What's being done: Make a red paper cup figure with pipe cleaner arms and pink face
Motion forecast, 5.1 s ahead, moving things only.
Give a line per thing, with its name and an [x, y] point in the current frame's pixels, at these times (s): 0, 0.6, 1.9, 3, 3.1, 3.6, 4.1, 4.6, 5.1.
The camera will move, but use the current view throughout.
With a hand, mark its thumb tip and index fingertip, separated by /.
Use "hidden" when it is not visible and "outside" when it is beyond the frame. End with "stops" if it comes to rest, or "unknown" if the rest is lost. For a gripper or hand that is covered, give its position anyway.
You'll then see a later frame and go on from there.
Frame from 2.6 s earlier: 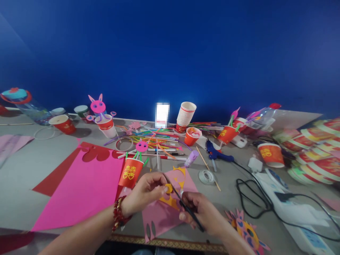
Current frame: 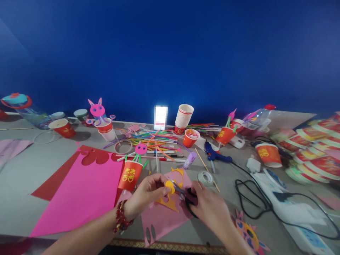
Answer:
black-handled scissors: [184, 194] [186, 192] hidden hidden hidden hidden hidden [180, 184] [180, 184]
left hand: [171, 189]/[169, 189] [172, 187]/[169, 193] [169, 184]/[169, 191] [170, 187]/[172, 182] [170, 188]/[172, 182] [170, 187]/[173, 182] [170, 185]/[175, 185] [170, 186]/[173, 180] [169, 189]/[172, 182]
right hand: [195, 201]/[193, 194] [197, 198]/[194, 196] [171, 183]/[174, 192] [171, 183]/[174, 191] [171, 184]/[174, 192] [172, 185]/[176, 191] [172, 187]/[178, 193] [170, 189]/[176, 193] [169, 191]/[176, 195]

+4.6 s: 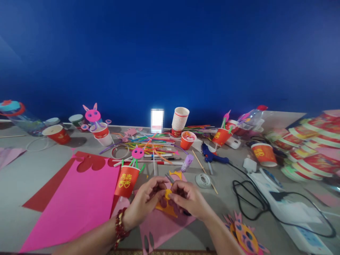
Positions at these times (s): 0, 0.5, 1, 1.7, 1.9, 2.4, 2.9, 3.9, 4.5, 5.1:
small yellow paper circle: [168, 193] [168, 194] [166, 191] [167, 189] [167, 189] [165, 188] [166, 189] [158, 182] [162, 226] [163, 224]
large yellow paper offcut: [167, 208] [167, 208] [167, 208] [167, 208] [167, 208] [167, 208] [167, 208] [163, 206] [169, 196] [173, 177]
left hand: [168, 191]/[170, 184] [166, 193]/[169, 187] [164, 187]/[166, 183] [167, 189]/[167, 189] [167, 187]/[165, 190] [165, 186]/[162, 189] [165, 186]/[163, 190] [158, 179]/[157, 182] [158, 224]/[160, 226] [162, 222]/[161, 223]
right hand: [167, 193]/[174, 198] [167, 196]/[174, 199] [165, 195]/[171, 199] [168, 192]/[171, 196] [168, 191]/[171, 195] [166, 195]/[168, 194] [166, 190]/[170, 195] [166, 213]/[164, 197] [177, 195]/[174, 198] [178, 179]/[176, 178]

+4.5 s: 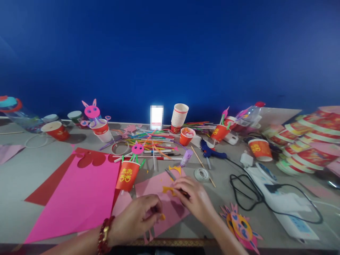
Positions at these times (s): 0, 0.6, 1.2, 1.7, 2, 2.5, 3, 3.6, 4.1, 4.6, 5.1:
black-handled scissors: [175, 181] [175, 181] [175, 181] [175, 181] [175, 181] [175, 181] [175, 181] [175, 181] [175, 181] [175, 181] [181, 193]
small yellow paper circle: [163, 217] [163, 216] [164, 215] [164, 215] [164, 215] [164, 216] [164, 215] [164, 214] [165, 214] [161, 202] [161, 203]
large yellow paper offcut: [169, 190] [172, 172] [173, 173] [174, 177] [176, 180] [177, 184] [201, 155] [186, 131] [188, 132] stops
curved yellow paper offcut: [176, 169] [176, 170] [176, 172] [176, 176] [179, 179] [181, 184] [198, 161] hidden hidden hidden hidden
left hand: [159, 215]/[160, 217] [162, 214]/[161, 215] [163, 213]/[161, 214] [159, 213]/[161, 214] [159, 213]/[161, 214] [159, 213]/[161, 214] [160, 213]/[161, 215] [158, 213]/[161, 214] [158, 212]/[162, 213] [160, 200]/[158, 204] [159, 200]/[158, 205]
right hand: [177, 188]/[174, 192] [177, 174]/[176, 173] [176, 175]/[176, 173] [179, 179]/[177, 177] [180, 181]/[181, 178] [180, 183]/[180, 183] [200, 150]/[202, 148] [188, 132]/[188, 131] [189, 129]/[187, 132] [197, 132]/[193, 133] [183, 194]/[182, 194]

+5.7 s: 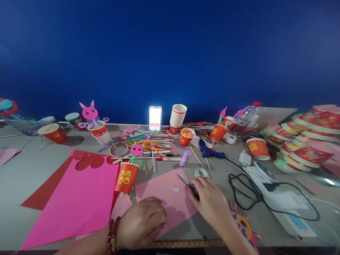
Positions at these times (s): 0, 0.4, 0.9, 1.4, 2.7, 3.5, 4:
left hand: [163, 224]/[166, 230] [167, 239]/[166, 243] [164, 234]/[165, 239] [163, 234]/[166, 239] stops
right hand: [193, 190]/[191, 187] [175, 194]/[166, 185] [168, 193]/[159, 184] [179, 193]/[174, 192] [164, 191]/[160, 195] [158, 193]/[155, 193] [170, 198]/[169, 200]

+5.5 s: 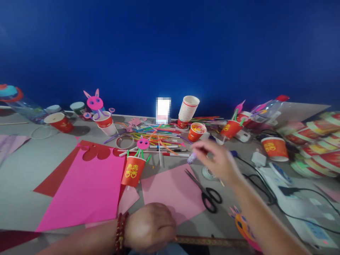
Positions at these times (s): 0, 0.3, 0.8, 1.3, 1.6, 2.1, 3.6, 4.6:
left hand: [174, 241]/[173, 242] [174, 241]/[172, 242] [172, 236]/[173, 240] [172, 238]/[171, 243] [172, 237]/[172, 242] [170, 231]/[173, 235] [163, 177]/[166, 177] [152, 129]/[149, 133]
right hand: [195, 150]/[190, 149] [179, 201]/[164, 194] [177, 189]/[168, 178] [167, 201]/[156, 192] [166, 192]/[157, 184] [175, 179]/[168, 169] [187, 182]/[186, 187] [184, 182]/[181, 188]

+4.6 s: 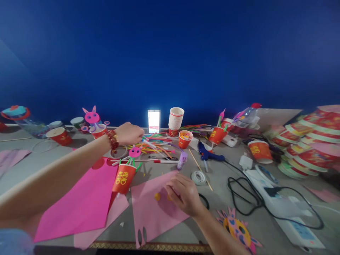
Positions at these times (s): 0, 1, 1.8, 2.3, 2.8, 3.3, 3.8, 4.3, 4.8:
white marker with blue tip: [149, 142] [224, 196] [188, 191] [187, 193] [186, 194] [186, 194] [187, 194] stops
left hand: [142, 138]/[139, 141] [146, 196]/[147, 200] [165, 221]/[169, 203] [166, 223]/[170, 202] [167, 223]/[170, 202] [168, 224]/[169, 206] [168, 224]/[171, 204] [168, 224]/[171, 203] [169, 225]/[171, 201]
right hand: [169, 185]/[167, 192] [215, 186]/[206, 197] [178, 192]/[179, 198] [176, 191]/[177, 198] [176, 191]/[177, 198] [176, 192]/[176, 198] [177, 191]/[178, 198] stops

